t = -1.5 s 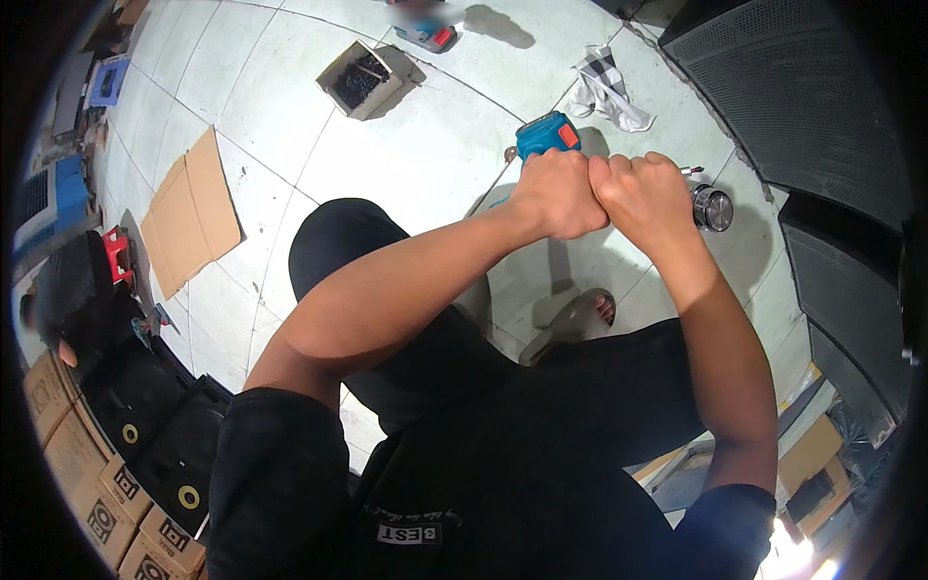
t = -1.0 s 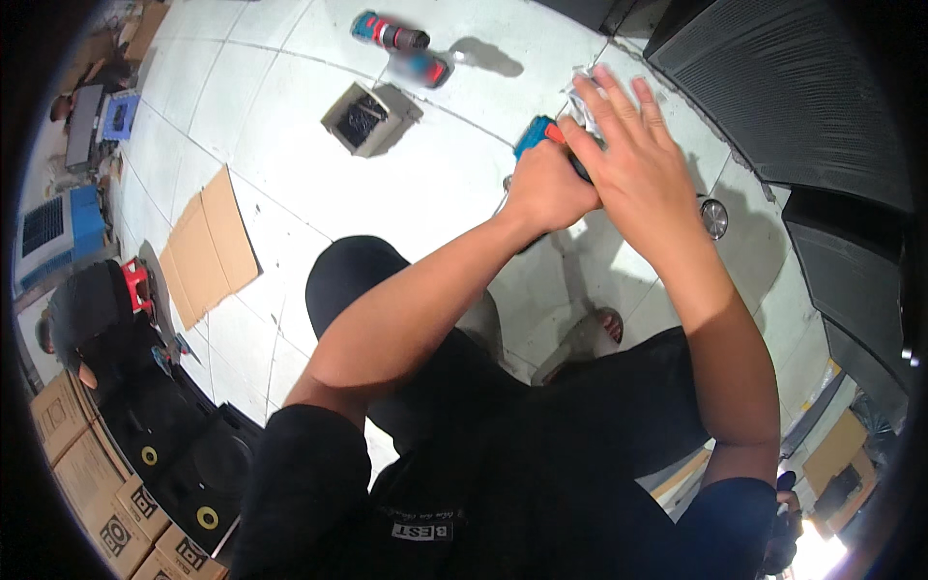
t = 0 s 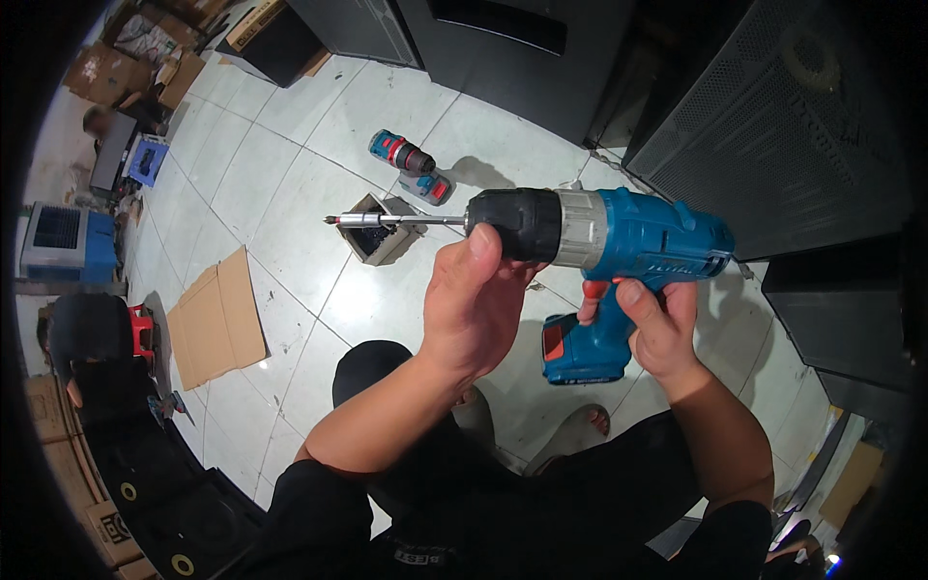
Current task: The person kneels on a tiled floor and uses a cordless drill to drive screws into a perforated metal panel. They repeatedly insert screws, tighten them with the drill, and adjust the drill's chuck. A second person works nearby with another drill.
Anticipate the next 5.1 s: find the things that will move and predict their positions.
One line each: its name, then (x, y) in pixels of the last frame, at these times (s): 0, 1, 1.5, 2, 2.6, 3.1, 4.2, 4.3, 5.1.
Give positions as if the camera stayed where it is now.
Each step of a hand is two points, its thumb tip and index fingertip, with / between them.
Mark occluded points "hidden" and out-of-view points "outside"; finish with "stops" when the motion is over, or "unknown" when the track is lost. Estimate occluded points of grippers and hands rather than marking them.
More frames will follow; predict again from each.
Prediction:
blue cordless drill with long screwdriver bit: (616, 246) (609, 245) (613, 248) (613, 260) (627, 256) (580, 324) (537, 372) (540, 375) (507, 414)
left hand: (436, 226)/(523, 216) (457, 223)/(527, 251) (480, 242)/(537, 261) (560, 281)/(569, 271) (555, 263)/(563, 262) (464, 292)/(569, 233) (424, 203)/(459, 195) (435, 206)/(458, 213) (408, 229)/(404, 248)
right hand: (620, 287)/(607, 260) (633, 285)/(595, 279) (636, 283)/(597, 270) (633, 297)/(598, 270) (603, 310)/(613, 243) (579, 334)/(589, 283) (562, 366)/(555, 343) (569, 365)/(564, 343) (539, 400)/(535, 386)

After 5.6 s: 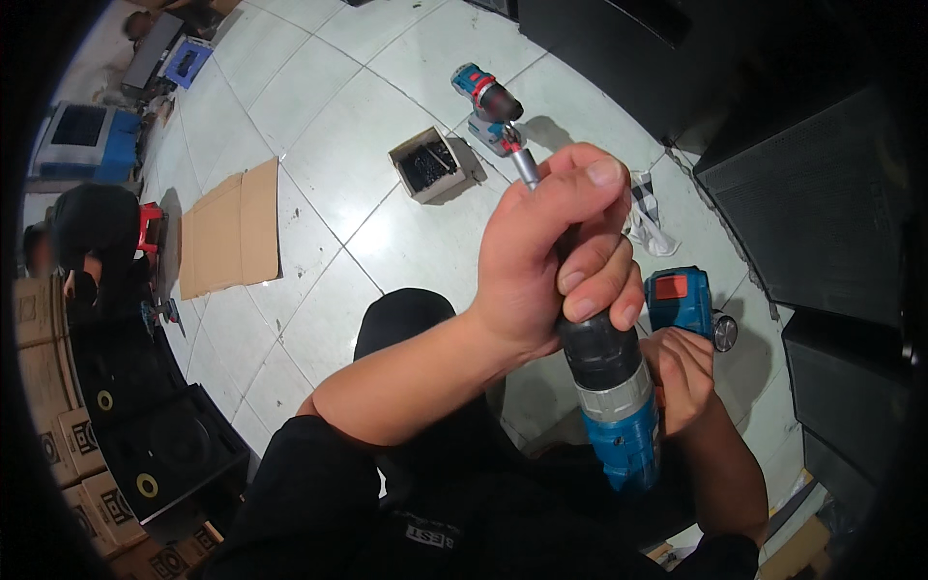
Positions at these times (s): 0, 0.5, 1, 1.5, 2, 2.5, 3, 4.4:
blue cordless drill with long screwdriver bit: (621, 399) (641, 380) (641, 365) (638, 370) (642, 376) (634, 379) (658, 351) (655, 355)
left hand: (558, 147)/(610, 190) (532, 150)/(645, 224) (577, 169)/(657, 163) (574, 187)/(651, 194) (565, 182)/(642, 213) (535, 149)/(571, 215) (642, 215)/(666, 204) (616, 199)/(668, 208)
right hand: (640, 376)/(634, 344) (637, 363)/(658, 316) (660, 339)/(661, 301) (660, 341)/(655, 305) (662, 344)/(655, 312) (643, 340)/(649, 310) (696, 322)/(685, 287) (685, 328)/(682, 302)

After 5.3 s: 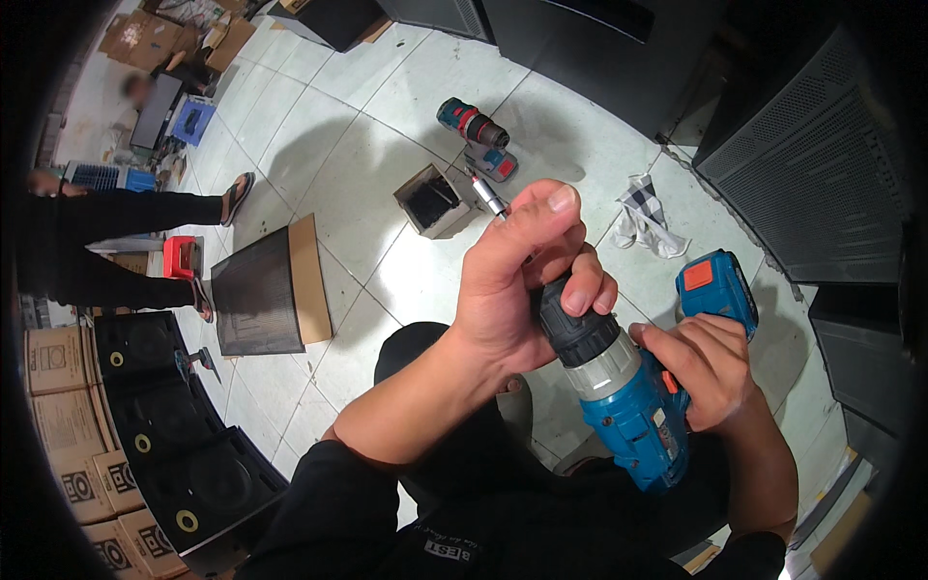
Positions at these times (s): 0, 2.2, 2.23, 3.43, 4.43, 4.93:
blue cordless drill with long screwdriver bit: (624, 389) (612, 426) (612, 426) (620, 405) (634, 376) (648, 340)
left hand: (548, 182)/(565, 205) (552, 222)/(564, 204) (548, 222)/(565, 203) (561, 207)/(583, 209) (452, 190)/(490, 150) (576, 283)/(603, 266)
right hand: (651, 371)/(643, 322) (626, 406)/(622, 387) (626, 407)/(622, 387) (644, 376)/(638, 348) (644, 378)/(654, 325) (676, 351)/(662, 298)

